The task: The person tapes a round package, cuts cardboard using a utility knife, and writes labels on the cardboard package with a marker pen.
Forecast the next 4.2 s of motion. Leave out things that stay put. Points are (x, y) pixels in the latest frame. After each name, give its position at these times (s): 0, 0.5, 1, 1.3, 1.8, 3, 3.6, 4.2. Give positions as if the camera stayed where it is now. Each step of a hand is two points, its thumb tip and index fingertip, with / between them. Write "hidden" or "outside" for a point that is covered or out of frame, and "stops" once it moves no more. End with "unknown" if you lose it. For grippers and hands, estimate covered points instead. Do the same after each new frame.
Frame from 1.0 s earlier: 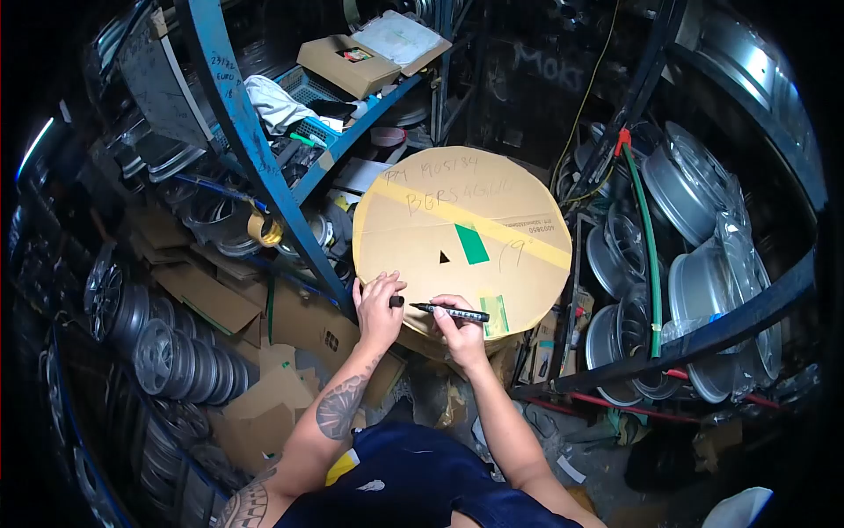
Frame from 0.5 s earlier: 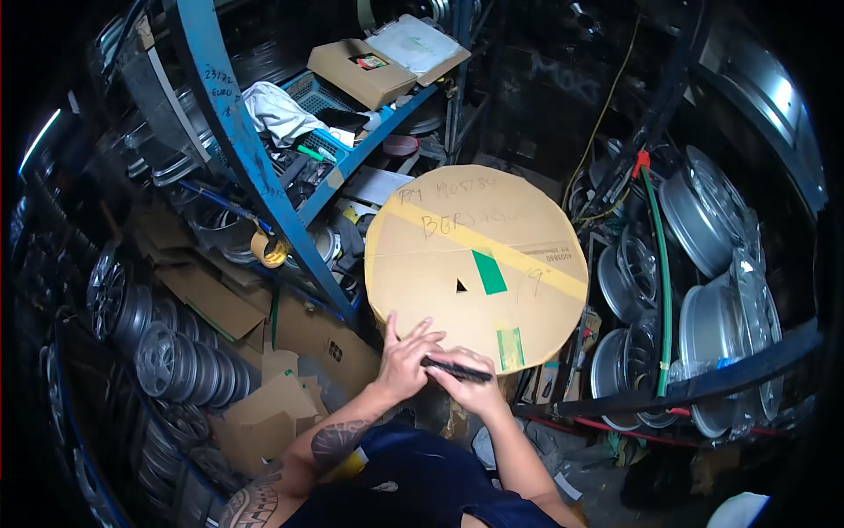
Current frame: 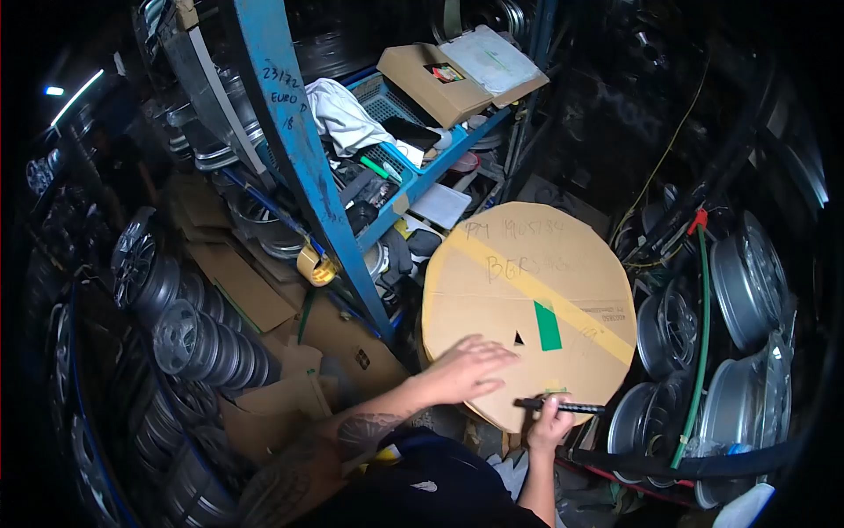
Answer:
round cardboard package: (527, 317) (533, 312) (528, 318) (510, 323) (519, 323) (524, 306) stops
black marker pen with white label: hidden hidden hidden hidden (504, 246) (490, 480) (421, 484) (577, 410)
left hand: (496, 381)/(513, 356) (464, 357)/(474, 356) (461, 361)/(467, 356) (465, 365)/(469, 354) (443, 375)/(456, 331) (462, 494)/(470, 487) (428, 505)/(408, 509) (447, 465)/(450, 458)
right hand: (552, 396)/(545, 403) (406, 205)/(397, 171) (385, 194)/(384, 191) (402, 194)/(390, 185) (535, 248)/(542, 267) (476, 484)/(473, 481) (395, 501)/(395, 496) (572, 396)/(578, 383)

